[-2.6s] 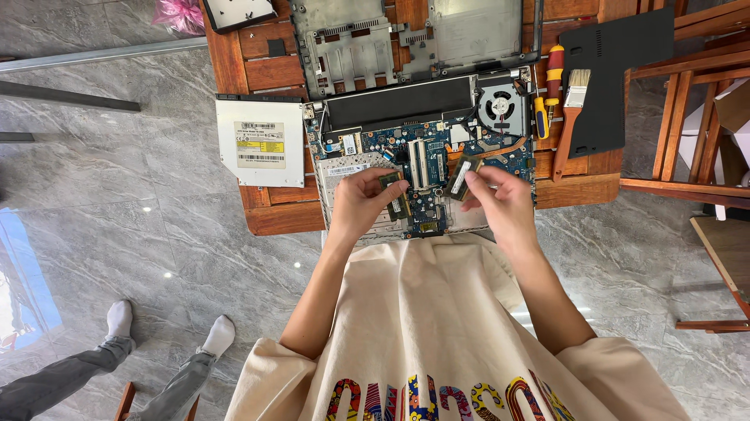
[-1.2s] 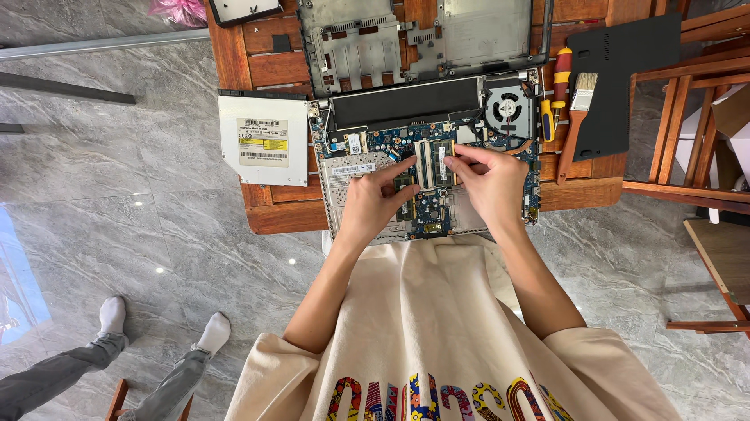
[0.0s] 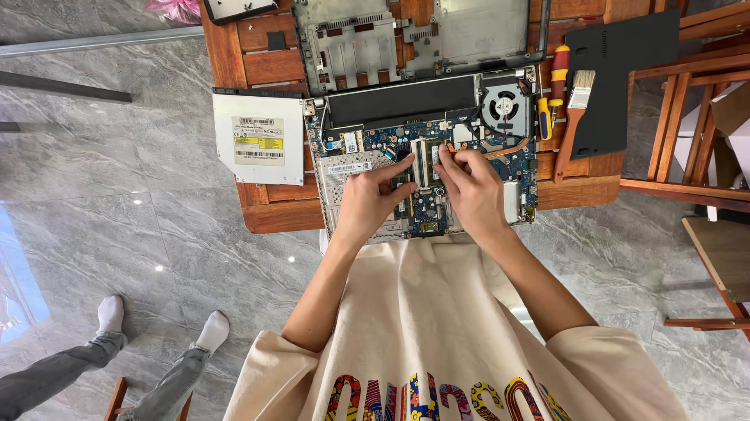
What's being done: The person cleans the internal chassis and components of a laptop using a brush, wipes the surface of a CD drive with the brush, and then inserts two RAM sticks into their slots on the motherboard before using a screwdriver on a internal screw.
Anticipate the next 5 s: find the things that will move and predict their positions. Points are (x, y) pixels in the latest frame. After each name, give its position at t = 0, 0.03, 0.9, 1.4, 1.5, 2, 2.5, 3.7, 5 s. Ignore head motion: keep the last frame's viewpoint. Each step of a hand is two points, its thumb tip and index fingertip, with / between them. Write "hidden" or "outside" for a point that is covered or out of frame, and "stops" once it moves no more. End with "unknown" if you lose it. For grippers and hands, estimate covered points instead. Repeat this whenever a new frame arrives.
right hand: (437, 165)/(438, 150) (437, 165)/(438, 148) (435, 179)/(436, 146) (434, 178)/(433, 148) (432, 178)/(434, 150) (433, 181)/(441, 133) (435, 185)/(443, 140) (439, 185)/(440, 144) (441, 189)/(443, 145)

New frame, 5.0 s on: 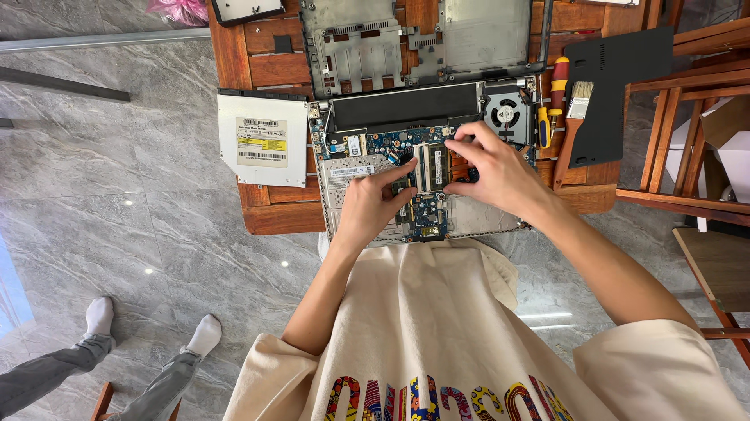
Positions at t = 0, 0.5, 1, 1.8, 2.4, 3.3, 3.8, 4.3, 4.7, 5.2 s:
green RAM stick with white label: (402, 201) hidden hidden hidden (404, 158) (406, 157) (409, 156) (411, 158) (412, 156) (413, 145)
left hand: (409, 192)/(414, 165) (433, 148)/(431, 143) (428, 145)/(438, 145) (430, 146)/(440, 130) (434, 157)/(434, 130) (427, 155)/(430, 140) (426, 151)/(430, 140) (427, 152)/(433, 142) (427, 153)/(432, 141) (435, 144)/(434, 140)
right hand: (443, 192)/(447, 149) (448, 192)/(448, 145) (442, 194)/(453, 146) (443, 197)/(453, 141) (448, 197)/(452, 143) (449, 192)/(462, 162) (447, 189)/(463, 164) (443, 193)/(451, 150) (441, 192)/(447, 142) (440, 192)/(447, 142)

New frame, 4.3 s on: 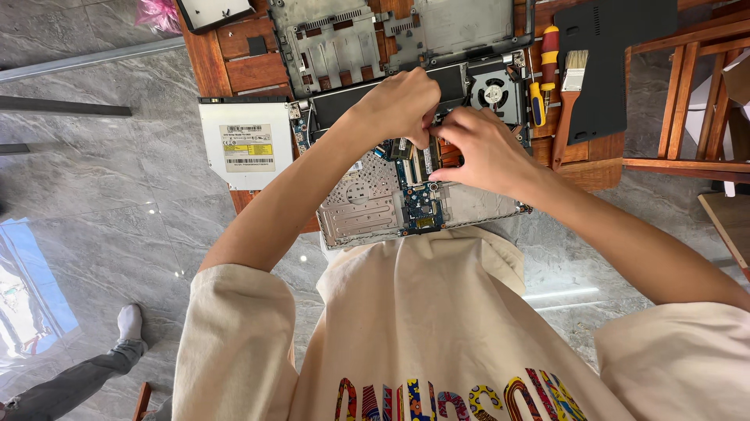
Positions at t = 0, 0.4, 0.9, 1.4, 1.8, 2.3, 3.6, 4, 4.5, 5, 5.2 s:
green RAM stick with white label: (397, 150) (398, 148) (396, 137) (384, 222) (402, 232) (407, 221) hidden hidden hidden hidden hidden
left hand: (413, 142)/(418, 132) (413, 143)/(417, 131) (419, 133)/(418, 130) (405, 184)/(422, 167) (416, 194)/(417, 160) (420, 185)/(417, 156) (421, 133)/(417, 132) (416, 134)/(416, 127) (409, 134)/(413, 129) (413, 135)/(411, 89) (413, 135)/(408, 96)
right hand: (432, 184)/(436, 138) (430, 182)/(432, 131) (430, 183)/(432, 130) (435, 176)/(432, 135) (433, 176)/(434, 135) (437, 173)/(434, 135) (428, 168)/(433, 135) (425, 170)/(435, 136) (423, 174)/(436, 135) (427, 179)/(432, 133) (434, 186)/(436, 132)

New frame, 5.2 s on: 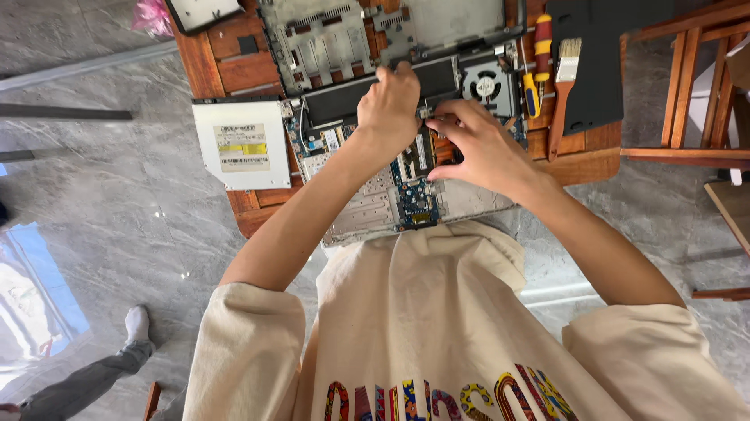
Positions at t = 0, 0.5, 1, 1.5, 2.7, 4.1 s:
small yellow and black screwdriver: (530, 87) (530, 87) (530, 87) (530, 87) (534, 182) (469, 222)
left hand: (408, 129)/(402, 90) (406, 126)/(405, 110) (390, 124)/(404, 111) (410, 120)/(408, 102) (428, 177)/(424, 134) (419, 171)/(424, 136)
right hand: (430, 181)/(430, 125) (433, 174)/(444, 137) (436, 172)/(455, 149) (553, 76)/(562, 68) (541, 199)/(532, 184) (466, 222)/(460, 207)

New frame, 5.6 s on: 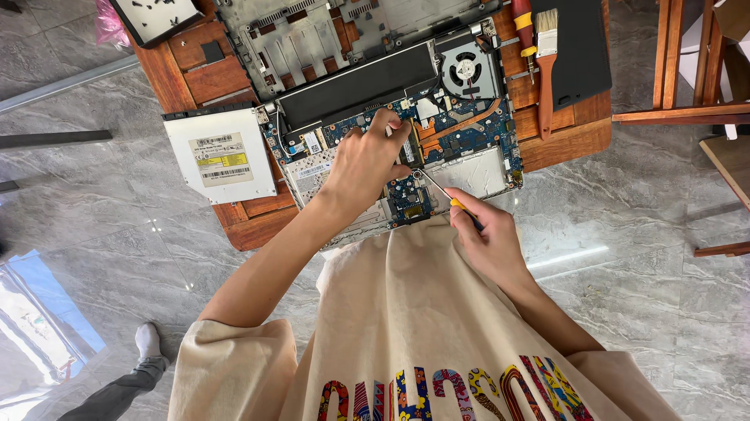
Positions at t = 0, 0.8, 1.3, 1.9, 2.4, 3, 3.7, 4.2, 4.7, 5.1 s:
small yellow and black screwdriver: (457, 205) (453, 210) (460, 204) (458, 202) (453, 206) (458, 204) (450, 212) (448, 211) (442, 212) (442, 216)
left hand: (404, 176)/(403, 132) (397, 172)/(407, 138) (401, 141)/(395, 145) (409, 163)/(399, 141) (402, 170)/(410, 142) (403, 168)/(418, 142) (403, 160)/(415, 143) (405, 161)/(417, 144) (403, 161)/(408, 142) (402, 160)/(401, 141)
right hand: (457, 214)/(445, 194) (455, 213)/(444, 194) (461, 211)/(448, 191) (458, 211)/(443, 196) (455, 213)/(442, 195) (461, 213)/(445, 196) (457, 220)/(444, 200) (451, 219)/(441, 198) (442, 221)/(435, 198) (446, 226)/(436, 204)

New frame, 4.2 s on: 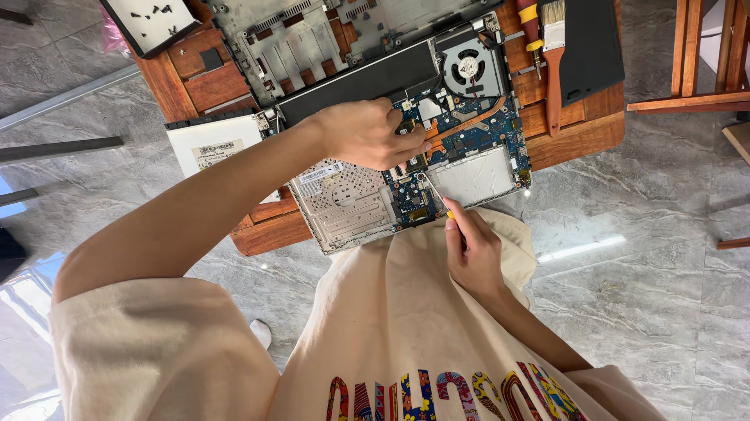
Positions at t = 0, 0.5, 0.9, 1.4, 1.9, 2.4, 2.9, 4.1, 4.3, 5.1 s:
green RAM stick with white label: hidden hidden hidden hidden hidden hidden (367, 175) (372, 169) (374, 168) (372, 159)
small yellow and black screwdriver: (450, 213) (443, 214) (444, 218) (439, 219) (443, 216) (450, 217) (456, 183) (455, 179) stops
left hand: (404, 163)/(417, 145) (402, 164)/(408, 143) (401, 162)/(400, 143) (405, 165)/(402, 145) (400, 153)/(395, 132) (403, 158)/(396, 132) (404, 148)/(398, 132) (399, 130)/(401, 126) stops
right hand: (454, 221)/(442, 200) (444, 224)/(436, 200) (448, 229)/(438, 206) (443, 227)/(431, 207) (440, 221)/(432, 197) (442, 220)/(439, 201) (420, 176)/(425, 174) (419, 170)/(423, 172) stops

